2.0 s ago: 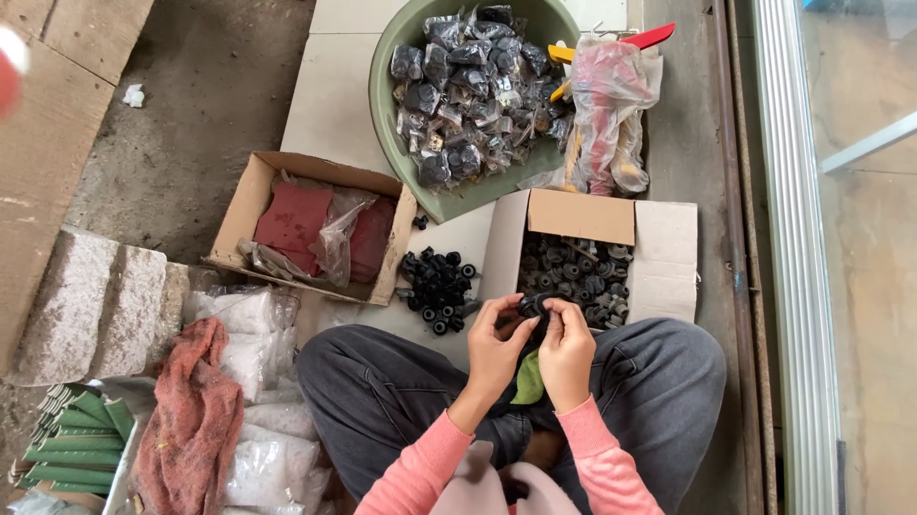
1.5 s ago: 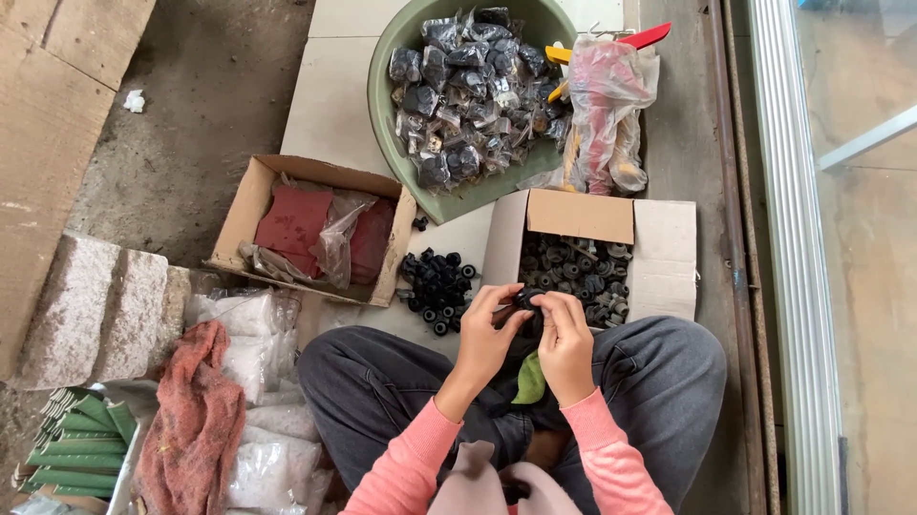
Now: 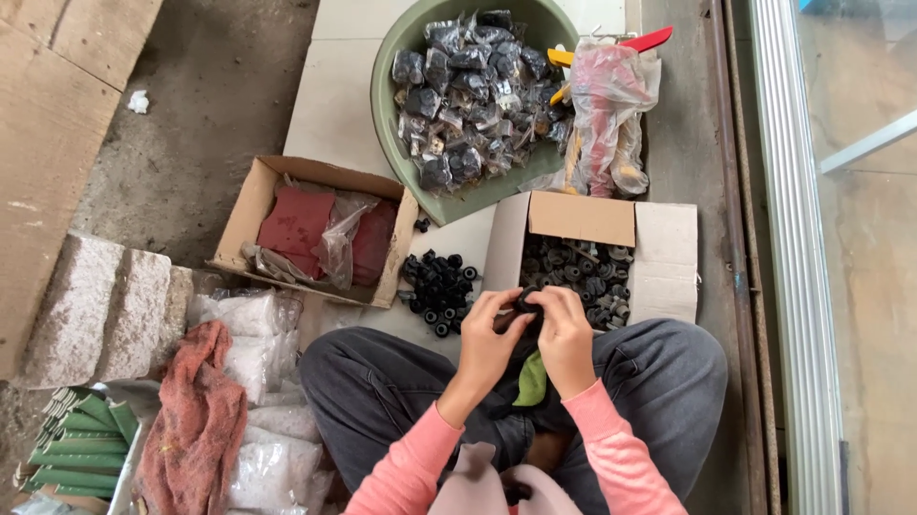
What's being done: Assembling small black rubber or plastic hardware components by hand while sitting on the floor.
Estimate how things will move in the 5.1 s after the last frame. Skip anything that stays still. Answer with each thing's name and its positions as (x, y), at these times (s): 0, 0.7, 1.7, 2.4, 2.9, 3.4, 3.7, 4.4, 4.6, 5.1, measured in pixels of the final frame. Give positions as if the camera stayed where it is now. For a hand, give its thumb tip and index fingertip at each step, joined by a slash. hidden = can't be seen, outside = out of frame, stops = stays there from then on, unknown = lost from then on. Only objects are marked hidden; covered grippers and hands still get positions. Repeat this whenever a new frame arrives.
small black rubber bushing: (526, 302) (504, 287) (515, 296) (515, 299) (513, 299) (514, 300) (512, 302) stops
left hand: (527, 314)/(521, 289) (503, 293)/(499, 275) (522, 306)/(510, 280) (524, 310)/(512, 286) (521, 313)/(502, 297) (519, 312)/(509, 285) (519, 313)/(507, 289) stops
right hand: (548, 301)/(529, 300) (547, 308)/(552, 286) (535, 296)/(532, 291) (537, 302)/(527, 293) (536, 312)/(529, 301) (537, 308)/(527, 295) (537, 306)/(527, 297) (529, 308)/(514, 303) (532, 311)/(520, 301) (535, 311)/(522, 302)

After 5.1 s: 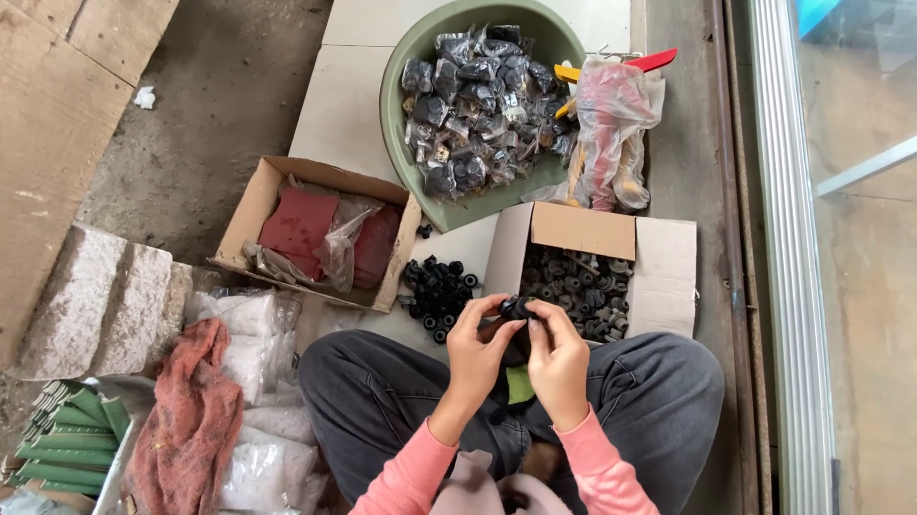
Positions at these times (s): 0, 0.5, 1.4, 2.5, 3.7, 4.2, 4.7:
small black rubber bushing: (512, 309) (506, 297) (515, 326) (511, 322) (518, 337) stops
dark gray and green cloth: (516, 363) (521, 359) (529, 332) (528, 321) (532, 330) (527, 330) (525, 326)
left hand: (518, 319)/(505, 298) (510, 311)/(499, 291) (523, 336)/(513, 305) (518, 334)/(504, 307) (521, 347)/(509, 325) stops
right hand: (539, 318)/(527, 309) (528, 326)/(524, 308) (546, 323)/(539, 319) (547, 341)/(586, 304) (565, 323)/(591, 291) (553, 322)/(544, 293) (550, 324)/(549, 285)

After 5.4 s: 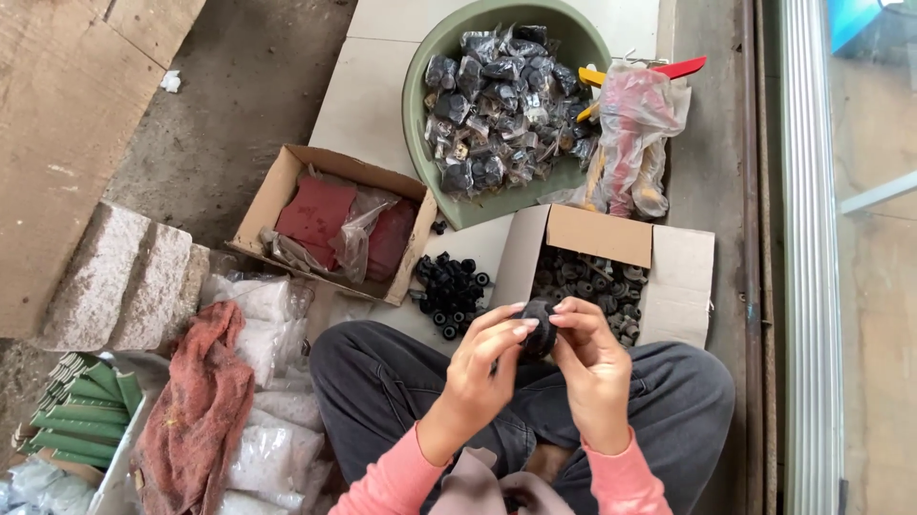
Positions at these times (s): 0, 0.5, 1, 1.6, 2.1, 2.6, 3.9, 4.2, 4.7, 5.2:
small black rubber bushing: (532, 335) (531, 344) hidden hidden hidden hidden (512, 342) (517, 346) (518, 336) (521, 344)
dark gray and green cloth: (540, 326) (554, 340) (539, 346) (543, 352) (557, 343) (544, 352) (535, 353) (542, 365) (563, 365) (549, 324)
left hand: (517, 341)/(523, 333) (530, 344)/(530, 327) (516, 329)/(523, 310) (525, 339)/(531, 326) (527, 338)/(525, 313) (527, 340)/(529, 317) (525, 347)/(523, 325) (529, 352)/(520, 330) (508, 337)/(512, 330) (514, 343)/(512, 335)
right hand: (553, 337)/(555, 326) (565, 342)/(584, 333) (562, 347)/(557, 347) (549, 361)/(559, 366) (587, 346)/(581, 338) (565, 349)/(561, 344) (553, 348)/(548, 344) (561, 358)/(553, 354) (597, 332)/(592, 326) (569, 340)/(576, 319)

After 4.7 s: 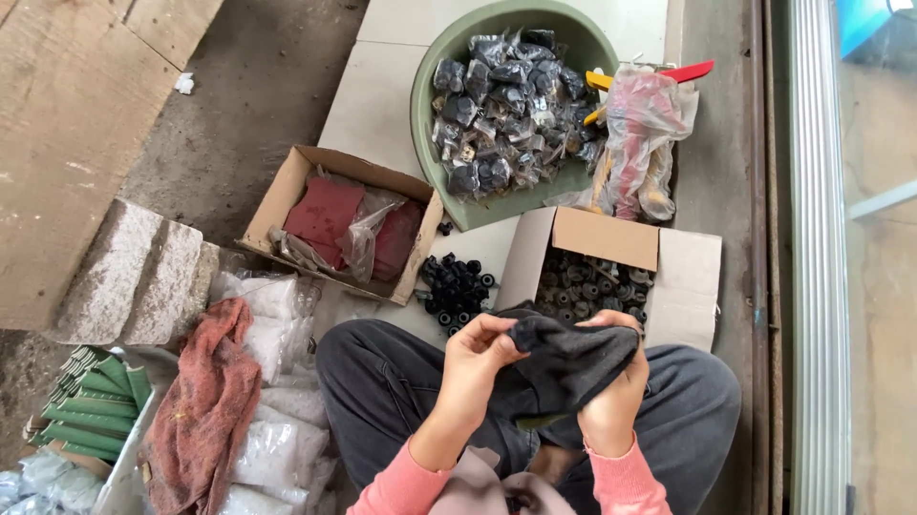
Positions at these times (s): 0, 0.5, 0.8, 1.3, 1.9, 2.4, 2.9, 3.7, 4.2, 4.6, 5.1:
small black rubber bushing: (521, 336) (524, 344) (525, 342) (524, 352) (522, 347) (525, 339) (517, 338) (530, 342) (538, 345) (551, 332) (545, 331)
dark gray and green cloth: (566, 365) (553, 324) (532, 321) (524, 323) (546, 344) (534, 345) (532, 344) (541, 359) (519, 347) (538, 342) (535, 336)
left hand: (511, 337)/(516, 330) (518, 343)/(515, 335) (520, 343)/(518, 340) (516, 350)/(516, 346) (510, 341)/(521, 339) (514, 337)/(513, 335) (502, 331)/(509, 332) (513, 342)/(513, 343) (498, 331)/(501, 283) (517, 332)/(530, 328) (525, 333)/(527, 327)
right hand: (600, 332)/(595, 326) (572, 340)/(580, 320) (544, 348)/(547, 328) (538, 355)/(532, 338) (568, 327)/(574, 317) (542, 361)/(546, 340) (545, 366)/(559, 355) (538, 360)/(537, 325) (552, 350)/(549, 323) (553, 341)/(556, 330) (544, 339)/(538, 312)

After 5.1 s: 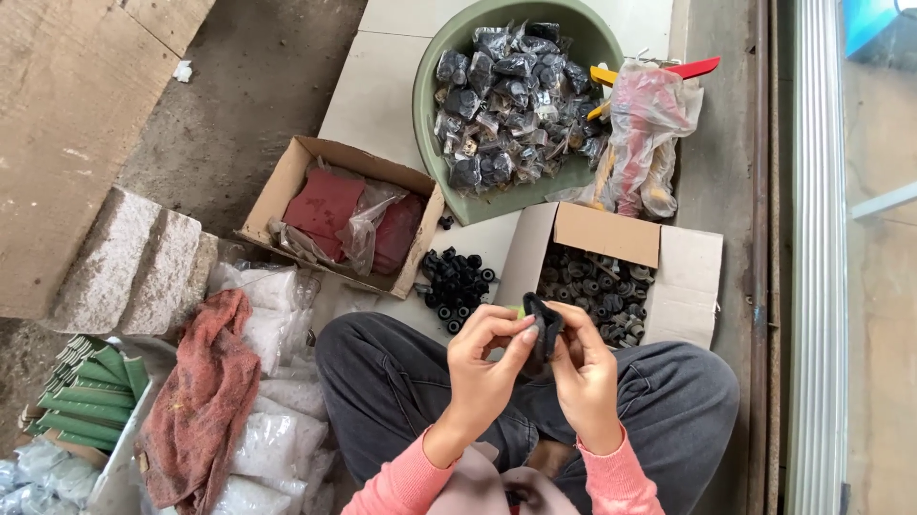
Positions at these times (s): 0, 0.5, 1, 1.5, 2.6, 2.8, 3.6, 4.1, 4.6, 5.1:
small black rubber bushing: (550, 328) (539, 334) (535, 333) (504, 334) (507, 335) (507, 336) (504, 331) (500, 340) (498, 329) (493, 326)
dark gray and green cloth: (540, 332) (533, 350) (545, 342) (540, 345) (545, 356) (537, 351) (530, 355) (520, 362) (515, 364) (516, 353)
left hand: (531, 329)/(532, 323) (509, 317)/(516, 306) (527, 346)/(531, 315) (526, 335)/(529, 328) (519, 355)/(506, 318) (518, 354)/(507, 322) (509, 346)/(503, 316) (507, 352)/(504, 324) (506, 343)/(496, 315) (487, 330)/(501, 306)
right hand: (549, 335)/(544, 308) (560, 330)/(552, 335) (578, 321)/(568, 321) (539, 339)/(542, 330) (537, 351)/(535, 339) (536, 348)/(531, 334) (531, 348)/(527, 338) (529, 358)/(524, 346) (521, 339)/(519, 331) (535, 323)/(536, 317)

